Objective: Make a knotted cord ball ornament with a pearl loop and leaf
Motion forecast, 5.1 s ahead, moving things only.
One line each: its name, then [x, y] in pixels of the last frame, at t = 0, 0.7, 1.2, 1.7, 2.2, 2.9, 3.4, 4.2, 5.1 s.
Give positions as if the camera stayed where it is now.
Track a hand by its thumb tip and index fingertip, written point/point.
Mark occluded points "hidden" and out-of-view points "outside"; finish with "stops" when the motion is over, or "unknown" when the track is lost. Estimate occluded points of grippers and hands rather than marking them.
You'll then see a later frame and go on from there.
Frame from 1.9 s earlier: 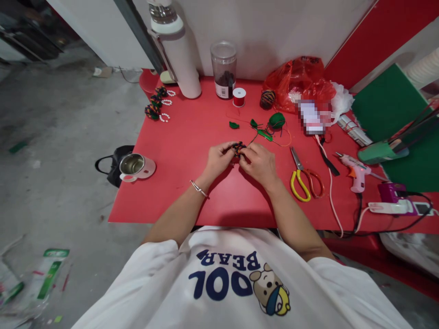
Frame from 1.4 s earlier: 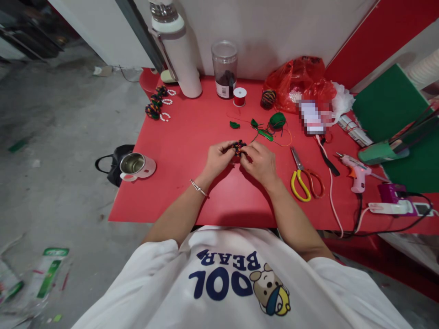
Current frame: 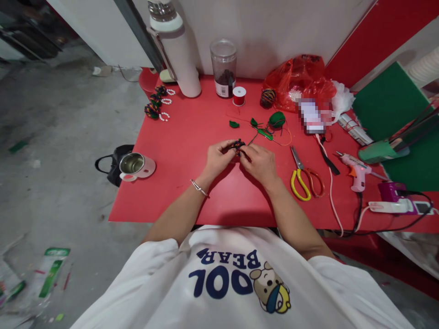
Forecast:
left hand: [237, 149]/[240, 143] [238, 149]/[242, 143] [240, 146]/[239, 145] [238, 146]/[238, 144] [240, 149]/[239, 144] [239, 152]/[241, 144] [238, 152]/[240, 144] [236, 145]/[229, 142] [233, 157]/[233, 155]

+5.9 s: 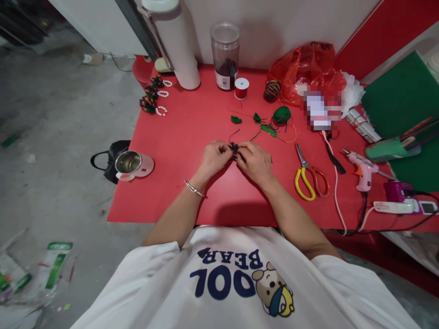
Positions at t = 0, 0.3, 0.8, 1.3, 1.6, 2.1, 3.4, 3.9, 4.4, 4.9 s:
dark knotted cord ball with loose cord ends: [235, 151] [234, 151] [237, 152] [238, 152] [238, 152] [239, 152] [239, 149] [240, 146] stops
left hand: [229, 152]/[227, 158] [231, 149]/[228, 155] [228, 148]/[228, 153] [229, 149]/[236, 149] [234, 154]/[238, 148] [231, 153]/[237, 150] [238, 154]/[239, 152] [236, 151]/[238, 135] [236, 147]/[237, 141] [238, 151]/[242, 141]
right hand: [238, 154]/[234, 154] [236, 154]/[233, 152] [248, 151]/[239, 148] [247, 153]/[240, 153] [245, 158]/[241, 154] [248, 155]/[243, 153] [244, 149]/[240, 142] [239, 150]/[239, 143] [242, 145]/[242, 141] [243, 144]/[245, 141]

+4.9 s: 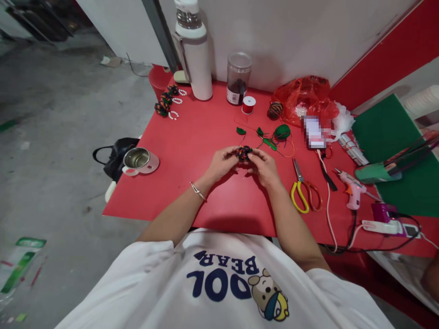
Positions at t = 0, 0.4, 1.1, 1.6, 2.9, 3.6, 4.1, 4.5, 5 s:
dark knotted cord ball with loose cord ends: [244, 154] [243, 152] [240, 152] [239, 151] [240, 150] [235, 147] [234, 150] [229, 147] [230, 146]
left hand: [241, 160]/[245, 151] [246, 155]/[244, 151] [241, 152]/[241, 148] [241, 154]/[244, 146] [238, 150]/[237, 145] [230, 146]/[233, 141] [229, 147]/[232, 143] [225, 142]/[226, 140] [227, 141]/[228, 139]
right hand: [246, 153]/[248, 151] [244, 155]/[246, 151] [246, 157]/[247, 150] [244, 155]/[247, 150] [241, 158]/[242, 151] [259, 149]/[259, 147] [241, 162]/[238, 159] [243, 167]/[242, 169] [245, 156]/[238, 143]

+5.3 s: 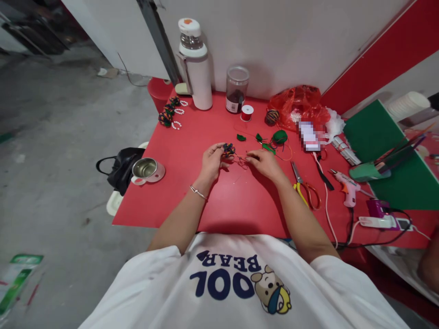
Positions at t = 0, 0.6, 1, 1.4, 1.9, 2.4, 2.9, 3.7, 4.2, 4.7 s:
right hand: [247, 158]/[243, 158] [229, 207]/[229, 209] [239, 178]/[239, 177] [254, 161]/[253, 165] [256, 153]/[251, 152] [243, 160]/[239, 160] stops

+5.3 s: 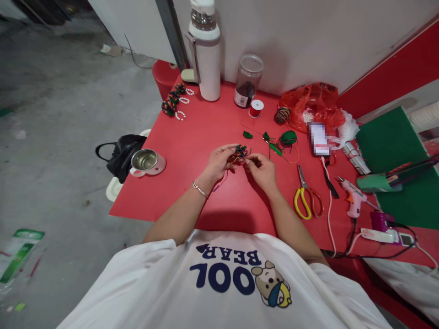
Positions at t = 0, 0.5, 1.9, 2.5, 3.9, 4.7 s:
dark knotted cord ball with loose cord ends: [241, 153] [242, 157] [245, 163] stops
left hand: [237, 148]/[239, 146] [243, 152]/[244, 152] [243, 157]/[247, 154] [243, 159]/[248, 156] [244, 159]/[247, 158] [242, 161]/[247, 160]
right hand: [245, 159]/[245, 159] [243, 150]/[242, 151] [236, 131]/[241, 133] [240, 123]/[241, 127] [257, 147]/[253, 153] [266, 144]/[260, 150]

